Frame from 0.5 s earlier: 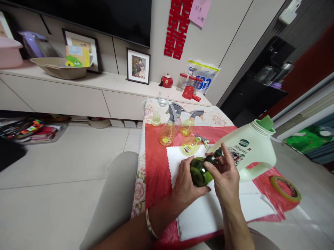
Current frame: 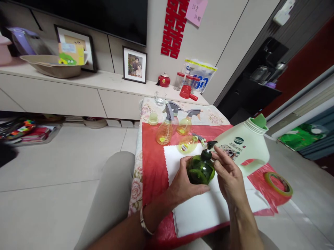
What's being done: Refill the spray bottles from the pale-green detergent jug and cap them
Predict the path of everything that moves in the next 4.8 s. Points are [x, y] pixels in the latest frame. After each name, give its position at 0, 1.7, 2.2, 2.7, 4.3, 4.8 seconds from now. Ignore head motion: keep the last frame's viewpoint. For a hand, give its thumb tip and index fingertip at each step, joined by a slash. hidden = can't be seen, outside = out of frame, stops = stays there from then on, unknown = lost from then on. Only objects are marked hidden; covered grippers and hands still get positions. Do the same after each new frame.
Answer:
dark green pump bottle: [201, 169] [253, 140] [237, 129] hidden hidden hidden
yellow-green ribbed spray bottle: [187, 144] [187, 144] [187, 144] [187, 144] [194, 150] [205, 167]
grey and pale-green spray head: [200, 139] [200, 139] [200, 139] [200, 139] [203, 129] [225, 152]
right hand: [214, 162]/[216, 148] [264, 131]/[266, 133] [241, 125]/[245, 126] [256, 140]/[254, 141] unknown

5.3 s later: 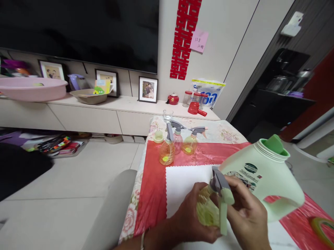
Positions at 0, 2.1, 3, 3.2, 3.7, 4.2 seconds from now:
yellow-green ribbed spray bottle: [208, 207] [179, 168] [198, 187] [198, 186] stops
grey and pale-green spray head: [220, 186] [220, 175] [188, 167] stops
right hand: [218, 195]/[218, 178] [216, 179]/[216, 169] outside [309, 188]/[311, 173] [268, 198]/[270, 185] [281, 190]/[291, 188]

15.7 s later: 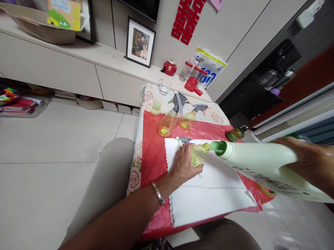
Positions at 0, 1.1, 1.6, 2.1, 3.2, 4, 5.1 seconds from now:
yellow-green ribbed spray bottle: [199, 155] [199, 155] [199, 155] [199, 155] hidden [199, 154] [191, 146]
pale-green detergent jug: [271, 168] [270, 167] [271, 168] [271, 168] [271, 168] hidden [243, 144]

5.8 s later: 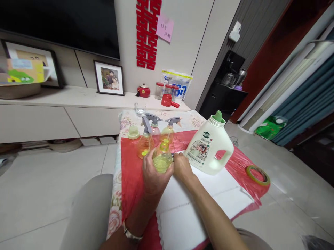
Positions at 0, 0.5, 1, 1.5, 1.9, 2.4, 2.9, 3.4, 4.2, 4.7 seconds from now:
yellow-green ribbed spray bottle: [162, 158] [169, 161] [182, 169] [184, 168] [184, 172] [185, 179] [182, 179] [181, 181] [180, 180] [178, 179]
grey and pale-green spray head: [175, 156] [192, 135] [236, 127] [191, 144] [188, 150] [188, 158] [187, 160] stops
left hand: [169, 161]/[157, 148] [175, 167]/[164, 152] [186, 181]/[180, 161] [187, 183]/[181, 161] [188, 185]/[181, 160] [186, 181]/[181, 164] [181, 181]/[178, 166] [186, 186]/[180, 163] [186, 181]/[178, 160] [189, 175]/[184, 164]
right hand: [169, 160]/[173, 156] [197, 142]/[197, 139] [228, 142]/[233, 142] [191, 156]/[194, 150] [187, 162]/[187, 154] [187, 170]/[186, 164] [188, 171]/[183, 160] [183, 172]/[183, 163] [183, 172]/[185, 165] [182, 172]/[187, 166]

